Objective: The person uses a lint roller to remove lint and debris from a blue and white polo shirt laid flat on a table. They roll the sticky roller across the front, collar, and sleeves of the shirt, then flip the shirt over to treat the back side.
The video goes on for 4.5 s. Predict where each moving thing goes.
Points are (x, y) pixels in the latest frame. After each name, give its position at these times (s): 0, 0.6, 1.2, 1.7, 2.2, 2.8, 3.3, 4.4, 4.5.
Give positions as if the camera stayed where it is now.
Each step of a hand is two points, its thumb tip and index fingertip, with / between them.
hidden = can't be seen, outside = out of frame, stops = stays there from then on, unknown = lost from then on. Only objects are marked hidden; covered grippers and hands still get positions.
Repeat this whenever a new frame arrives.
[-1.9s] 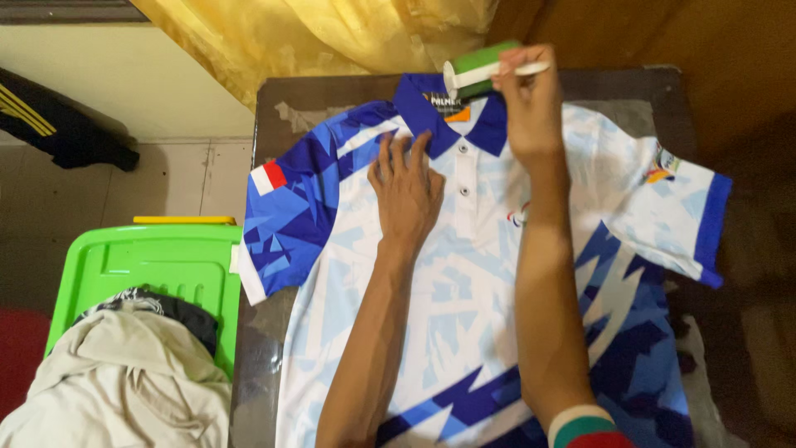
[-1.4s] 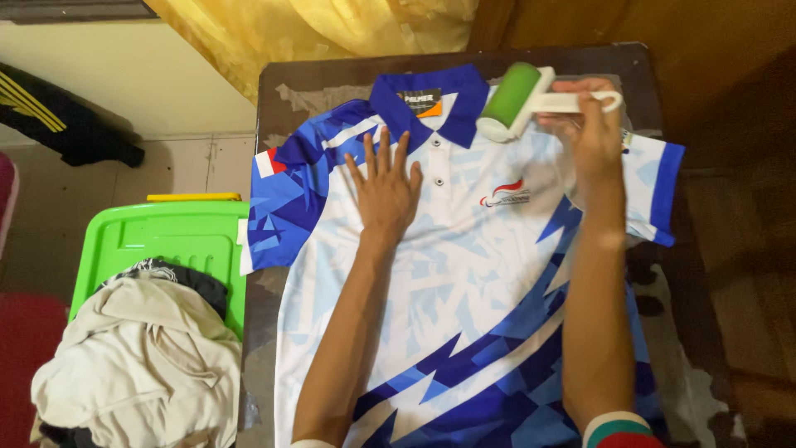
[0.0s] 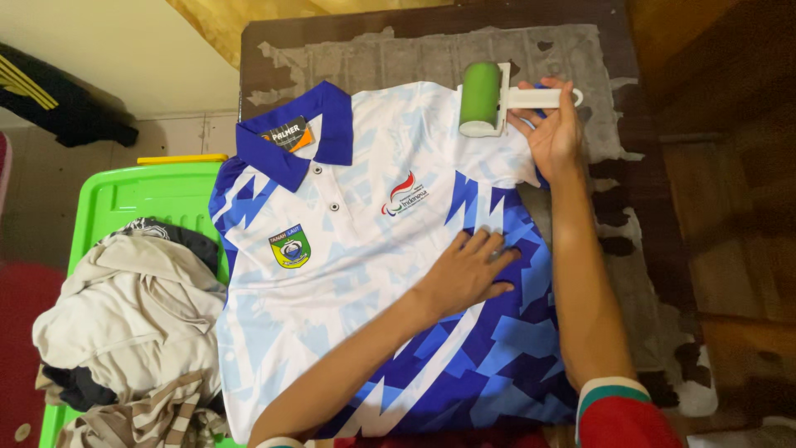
green lint roller with white handle: (502, 100) (502, 95) (513, 76) (501, 83) (510, 86) (511, 94) (494, 85) (451, 90) (432, 95)
left hand: (506, 283)/(511, 251) (515, 288)/(515, 277) (444, 159)/(451, 129) (417, 139)/(402, 104) (435, 126)/(429, 93) (414, 121)/(404, 91) (400, 119)/(391, 93) (386, 124)/(384, 82) (386, 125)/(384, 83)
right hand: (573, 86)/(545, 82) (574, 76)/(544, 72) (572, 79)/(552, 66) (561, 81)/(539, 71) (574, 85)/(550, 73) (579, 85)/(554, 74) (514, 72)/(508, 75) (468, 79)/(472, 75) (447, 83)/(452, 80)

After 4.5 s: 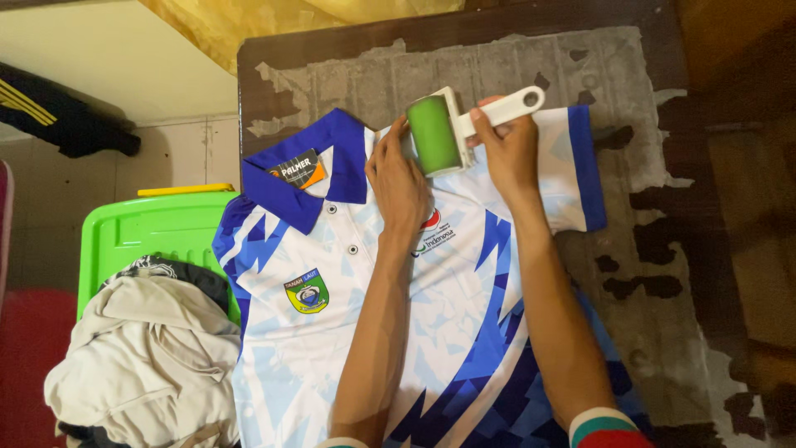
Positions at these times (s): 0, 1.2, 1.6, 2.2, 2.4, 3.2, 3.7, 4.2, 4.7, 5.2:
green lint roller with white handle: (458, 127) (517, 115) (509, 116) (486, 118) (499, 117) (489, 133) (482, 130) (476, 141) (465, 133) (459, 134)
left hand: (407, 165)/(403, 118) (416, 164)/(420, 132) (413, 164)/(418, 130) (412, 165)/(415, 129) (413, 166)/(417, 128) (416, 146)/(416, 127) (415, 144)/(414, 126) (414, 141)/(414, 125) (413, 139)/(410, 123) (415, 139)/(409, 120)
right hand: (476, 114)/(480, 108) (532, 101)/(534, 104) (527, 101)/(533, 97) (502, 105)/(510, 104) (516, 102)/(525, 87) (498, 131)/(510, 128) (486, 118)/(499, 116) (482, 122)/(496, 123) (472, 121)/(487, 120) (466, 118)/(481, 117)

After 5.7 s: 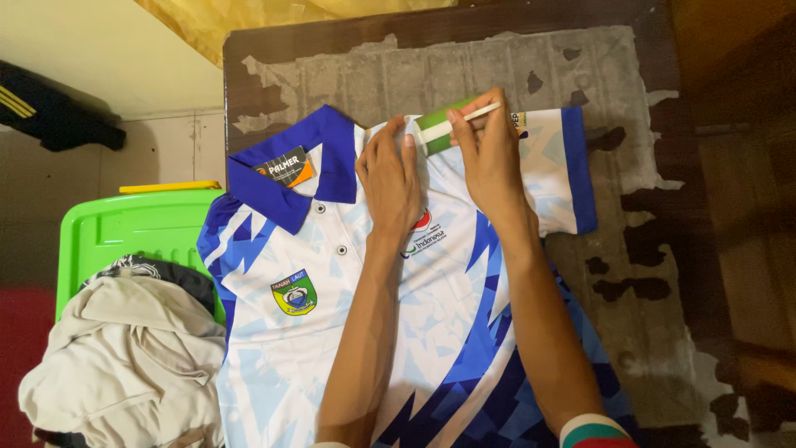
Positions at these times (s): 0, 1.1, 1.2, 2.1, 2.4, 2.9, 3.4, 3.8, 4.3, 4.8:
green lint roller with white handle: (449, 127) (448, 106) (447, 116) (450, 127) (466, 157) (479, 171) (507, 189) (573, 228) (607, 207) (582, 127)
left hand: (409, 139)/(402, 121) (409, 139)/(403, 121) (408, 140)/(403, 122) (407, 143)/(407, 128) (410, 146)/(407, 130) (428, 162)/(413, 132) (428, 165)/(413, 133) (430, 166)/(416, 137) (447, 165)/(450, 140) (506, 213)/(514, 196)
right hand: (453, 117)/(468, 117) (449, 117)/(462, 116) (452, 114)/(468, 113) (458, 120)/(471, 118) (469, 132)/(483, 132) (476, 139)/(492, 143) (506, 167)/(520, 160) (571, 198)/(587, 196) (624, 193)/(636, 198) (591, 121)/(606, 121)

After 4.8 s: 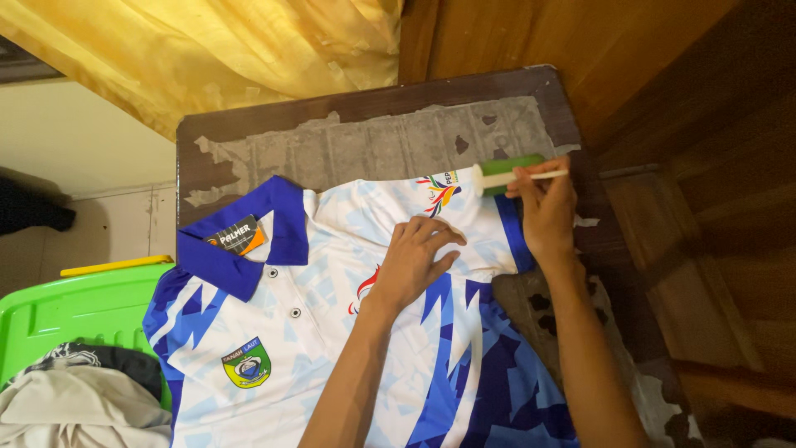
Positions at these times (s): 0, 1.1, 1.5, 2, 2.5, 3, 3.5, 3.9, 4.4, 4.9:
green lint roller with white handle: (512, 177) (490, 163) (483, 212) (460, 209) (455, 172) (434, 179) (525, 258) (526, 297) (551, 331) (692, 413)
blue and white polo shirt: (357, 346) (357, 346) (357, 346) (357, 346) (357, 346) (357, 346) (357, 346) (374, 362) (402, 364) (475, 386)
left hand: (456, 256)/(461, 241) (442, 250)/(457, 242) (407, 227)/(418, 214) (401, 226)/(411, 210) (396, 225)/(398, 199) (394, 226)/(394, 198) (321, 231)/(304, 203) (314, 238)/(302, 224) (447, 231)/(448, 213) (574, 301)/(585, 272)
right hand: (519, 172)/(531, 171) (497, 168)/(507, 165) (484, 192)/(502, 197) (460, 190)/(473, 191) (461, 183)/(471, 182) (440, 195)/(452, 192) (561, 269)/(566, 266) (543, 318)/(549, 310) (565, 379)/(577, 360) outside

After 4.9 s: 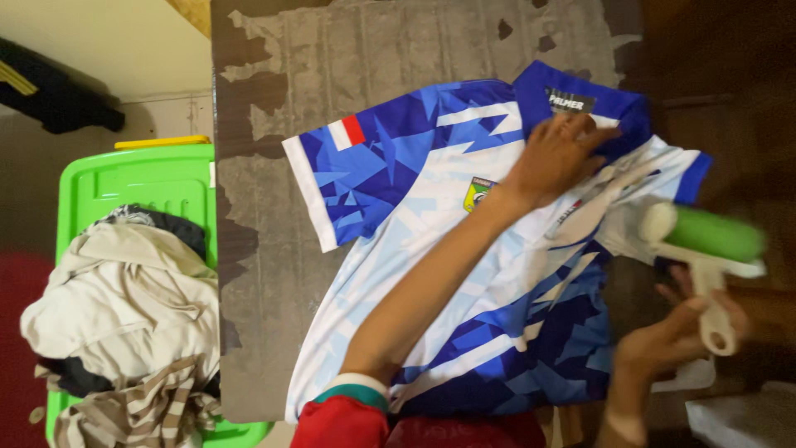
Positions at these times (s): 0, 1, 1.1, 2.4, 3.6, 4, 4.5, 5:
green lint roller with white handle: (705, 255) (552, 162) (553, 166) (387, 152) (379, 95) (389, 125) (391, 138) (388, 128)
left hand: (600, 165)/(615, 132) (370, 153)/(361, 116) (360, 158)/(351, 122) (313, 151)/(302, 124) (310, 149)/(296, 121) stops
right hand: (702, 301)/(720, 294) (572, 201)/(581, 193) (576, 205)/(586, 196) (392, 171)/(400, 161) (382, 113)/(390, 112) (396, 132)/(406, 131) (394, 140)/(406, 136) (391, 145)/(400, 142)

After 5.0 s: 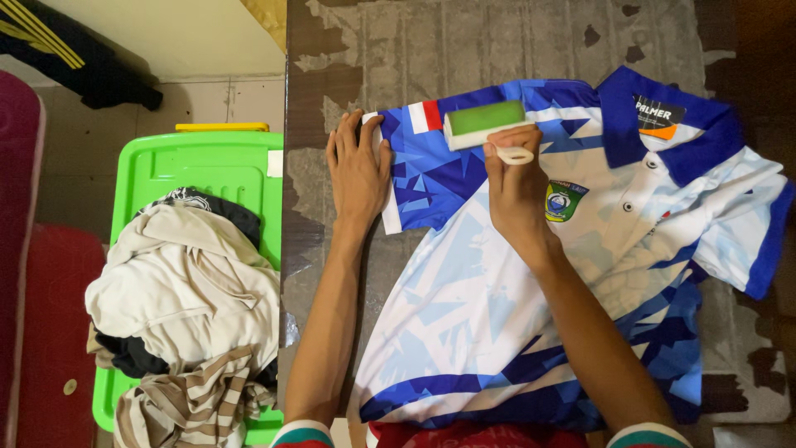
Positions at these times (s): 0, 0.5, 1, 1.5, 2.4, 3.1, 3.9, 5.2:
green lint roller with white handle: (489, 128) (483, 104) (492, 134) (520, 84) (535, 91) (434, 120) (425, 121) (405, 133)
left hand: (386, 143)/(377, 117) (385, 144)/(376, 118) (387, 146)/(373, 112) (380, 149)/(374, 112) (379, 150)/(374, 113) (358, 135)/(356, 116) (354, 143)/(352, 116) (375, 174)/(356, 140)
right hand: (489, 146)/(500, 144) (485, 122)/(494, 119) (503, 147)/(510, 144) (564, 77)/(562, 49) (570, 67)/(566, 57) (458, 92)/(455, 83) (439, 100)/(444, 85) (406, 127)/(416, 102)

